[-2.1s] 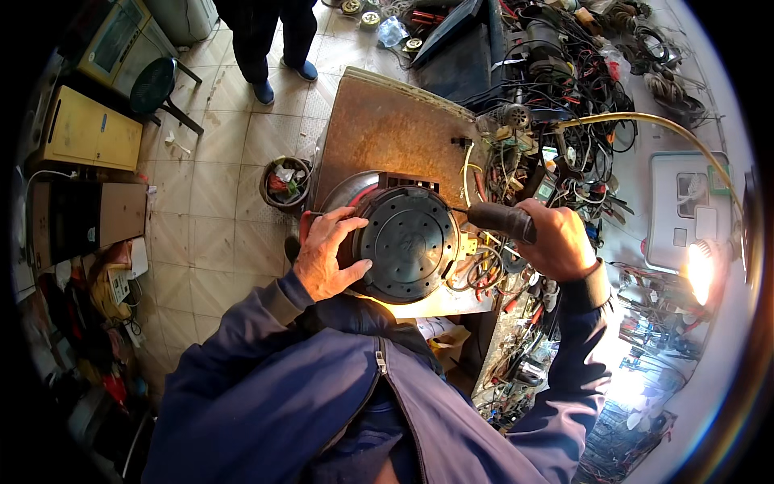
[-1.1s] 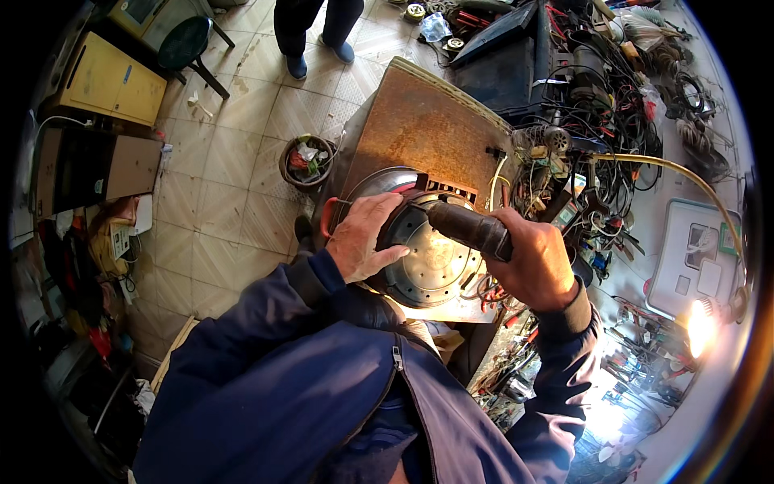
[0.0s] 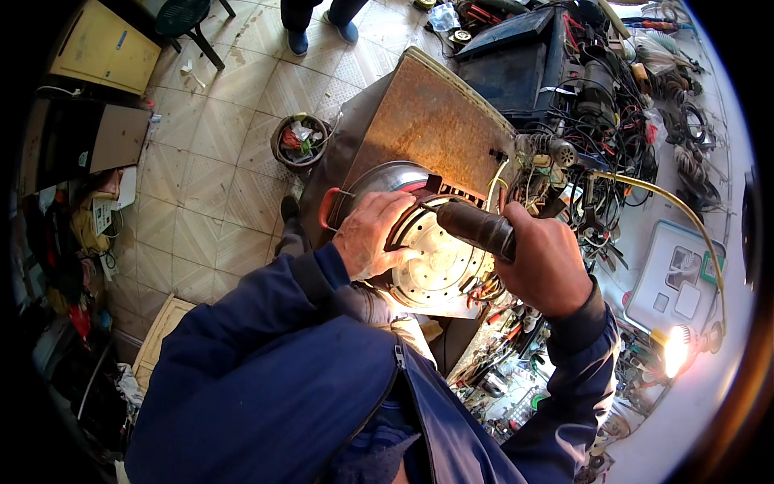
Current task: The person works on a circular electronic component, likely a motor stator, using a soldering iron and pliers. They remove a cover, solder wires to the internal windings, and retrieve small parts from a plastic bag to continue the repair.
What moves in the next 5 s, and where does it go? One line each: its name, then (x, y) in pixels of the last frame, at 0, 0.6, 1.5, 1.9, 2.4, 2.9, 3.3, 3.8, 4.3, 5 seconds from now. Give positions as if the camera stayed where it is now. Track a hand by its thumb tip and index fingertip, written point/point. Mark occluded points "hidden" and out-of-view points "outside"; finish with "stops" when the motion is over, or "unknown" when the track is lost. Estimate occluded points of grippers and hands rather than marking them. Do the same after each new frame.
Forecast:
cordless electric screwdriver: (475, 226) (475, 229) (486, 251) (451, 324) (445, 324) (424, 333) (423, 333) (425, 332) (428, 330) (443, 324)
left hand: (407, 253)/(411, 197) (408, 246)/(418, 196) (415, 209)/(424, 201) (421, 207)/(426, 198) (421, 206)/(424, 199) (419, 209)/(425, 200) (422, 211)/(428, 204) (368, 275)/(368, 268) (388, 293)/(389, 284) (390, 287)/(389, 282)
right hand: (505, 252)/(509, 228) (507, 256)/(510, 234) (510, 280)/(510, 251) (468, 351)/(472, 320) (462, 349)/(465, 320) (453, 355)/(458, 346) (452, 352)/(457, 345) (457, 350)/(460, 341) (461, 342)/(465, 340) (471, 337)/(473, 328)

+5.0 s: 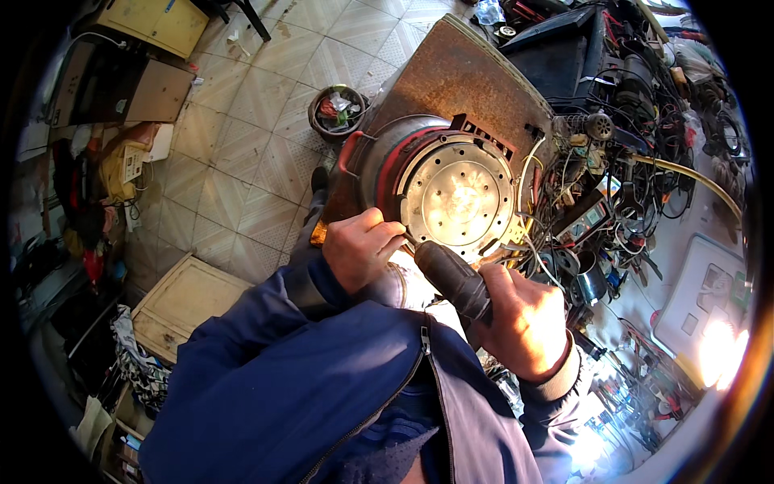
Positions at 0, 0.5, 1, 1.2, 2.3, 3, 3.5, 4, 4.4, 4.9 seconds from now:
cordless electric screwdriver: (453, 280) (541, 267) (539, 282) (531, 240) hidden hidden hidden hidden (526, 219) (526, 219)
round black perforated cover: (458, 200) (458, 200) (458, 200) (458, 200) (456, 201) (483, 194) (515, 119) (491, 115) stops
red and steel electric cooker: (393, 172) (393, 172) (393, 172) (393, 172) (393, 172) (423, 136) (430, 195) (430, 197) (434, 194) (411, 185)
left hand: (400, 238)/(399, 229) (388, 236)/(389, 231) (485, 99)/(472, 109) (501, 113)/(492, 112) (379, 172)/(372, 145) (425, 181)/(411, 146) (383, 195)/(363, 164) (380, 195)/(368, 161) (383, 193)/(382, 156) (361, 188)/(369, 136)
right hand: (486, 302)/(489, 287) (533, 301)/(546, 286) (528, 291)/(536, 289) (525, 259)/(545, 245) (504, 190)/(506, 178) (544, 178)/(542, 170) (548, 146)/(550, 143) (536, 173)/(531, 170) (459, 275)/(456, 275) (449, 285)/(446, 284)

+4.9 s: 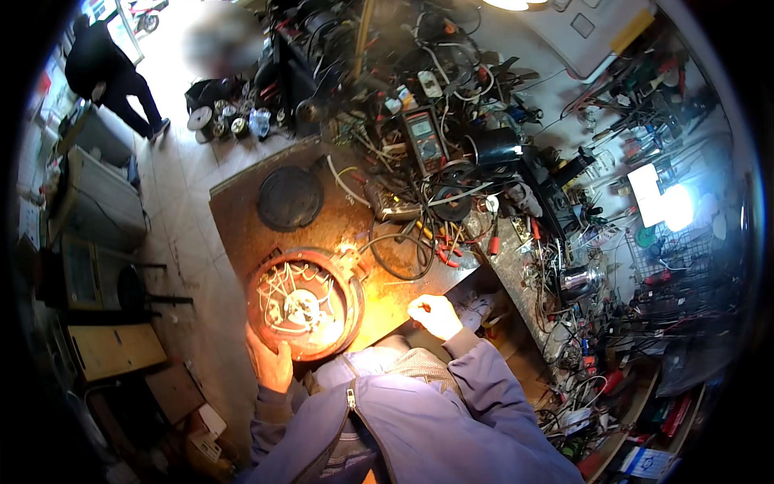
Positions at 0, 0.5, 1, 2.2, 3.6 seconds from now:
red and steel electric cooker: (302, 305) (287, 317) (295, 319) (339, 304) (321, 310)
left hand: (279, 345)/(247, 320) (267, 347)/(242, 336) (272, 359)/(258, 354) (300, 354)/(263, 343) (291, 355)/(261, 347)
right hand: (409, 311)/(410, 311) (449, 215)/(453, 210) (426, 231)/(425, 230) (353, 320)/(340, 293) (416, 312)/(412, 304)

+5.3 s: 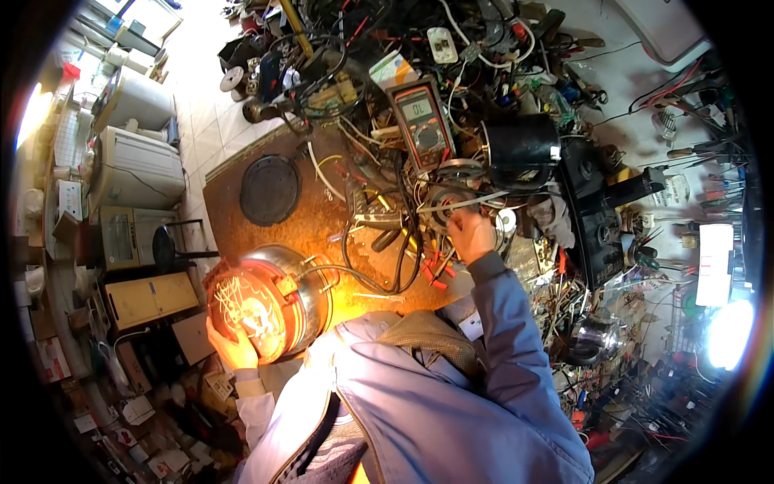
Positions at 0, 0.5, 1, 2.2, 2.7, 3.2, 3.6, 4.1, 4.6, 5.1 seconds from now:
red multimeter probe with lead: hidden hidden hidden (493, 228) (364, 305) (353, 330) (338, 375) (312, 377) (244, 376) (280, 359)
black multimeter probe with lead: hidden hidden hidden hidden hidden hidden hidden hidden (232, 393) (285, 373)
dark round disc with center hole: (450, 203) (450, 203) (450, 203) (450, 203) (450, 203) (450, 203) (450, 203) (450, 203) (474, 217) (452, 236)
left hand: (236, 323)/(207, 316) (232, 325)/(203, 314) (230, 320)/(202, 313) (233, 324)/(203, 313) (234, 320)/(202, 313) (342, 347)/(340, 333) (329, 390)/(332, 374) (306, 385)/(309, 379) (209, 355)/(209, 325) (259, 376)/(256, 348)
right hand: (448, 221)/(454, 222) (413, 261)/(423, 249) (372, 258)/(376, 250) (493, 235)/(488, 229) (389, 312)/(384, 302) (395, 302)/(386, 296) (420, 286)/(425, 273) (435, 229)/(442, 207) (464, 236)/(473, 215) (303, 376)/(303, 352)

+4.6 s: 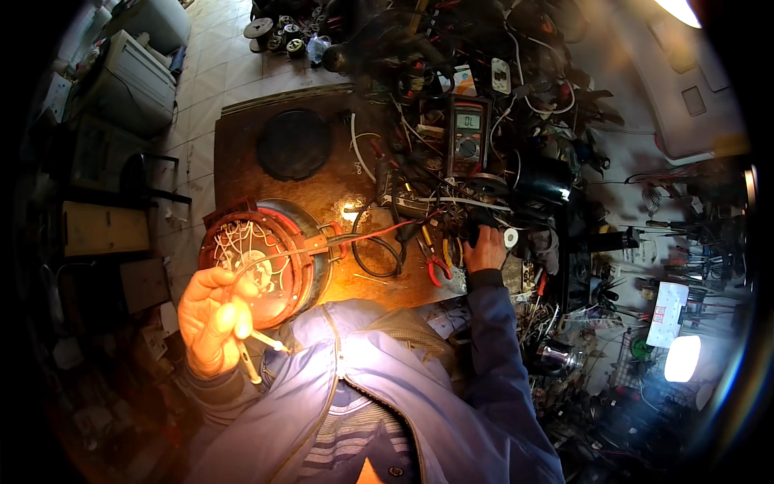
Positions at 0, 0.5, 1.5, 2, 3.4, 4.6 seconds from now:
red multimeter probe with lead: (266, 340) (297, 325) (214, 292) (238, 294) (247, 305) (239, 297)
black multimeter probe with lead: (247, 361) (301, 342) (252, 321) (291, 284) (283, 292) (275, 291)
left hand: (225, 308)/(227, 270) (275, 342)/(284, 308) (226, 317)/(222, 305) (253, 303)/(243, 294) (257, 290)/(249, 279) (247, 287)/(246, 278)
right hand: (463, 243)/(478, 227) (312, 348)/(317, 321) (240, 323)/(249, 319) (276, 275)/(271, 266) (272, 285)/(271, 276) (267, 287)/(265, 274)

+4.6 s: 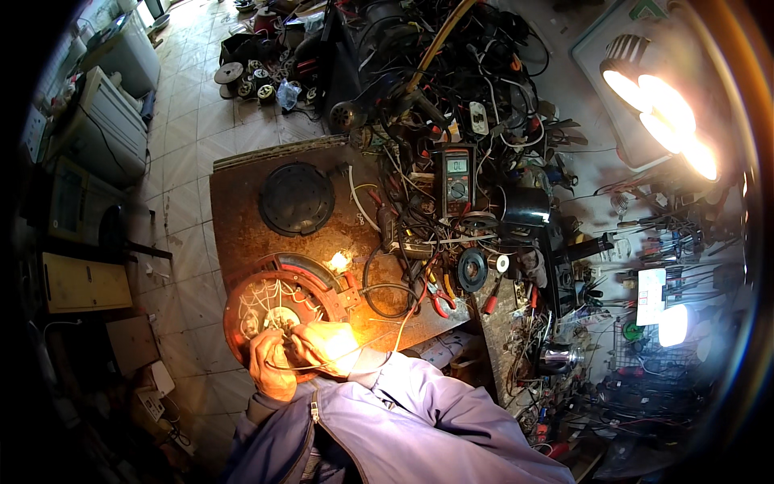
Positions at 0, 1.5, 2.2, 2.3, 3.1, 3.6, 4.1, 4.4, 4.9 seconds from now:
cordless electric screwdriver: (394, 232) (394, 232) (394, 232) (394, 232) (394, 232) (394, 232) (394, 232) (393, 211) (420, 200)
red multimeter probe with lead: (271, 356) (279, 353) (398, 339) (489, 261) hidden hidden hidden hidden hidden
black multimeter probe with lead: (308, 345) (313, 336) (418, 345) hidden hidden hidden hidden hidden hidden
left hand: (278, 344)/(275, 336) (289, 340)/(281, 333) (366, 361)/(371, 350) (342, 343)/(343, 328) (261, 333)/(251, 321) (253, 332)/(248, 320) (264, 328)/(259, 320) (264, 335)/(255, 329) (269, 339)/(266, 334)
right hand: (299, 341)/(296, 330) (304, 332)/(306, 326) (428, 307)/(423, 315) (517, 239)/(496, 251) (414, 301)/(419, 303) (454, 302)/(454, 303) (379, 257)/(374, 234) (402, 237)/(397, 212) (431, 207)/(429, 199)

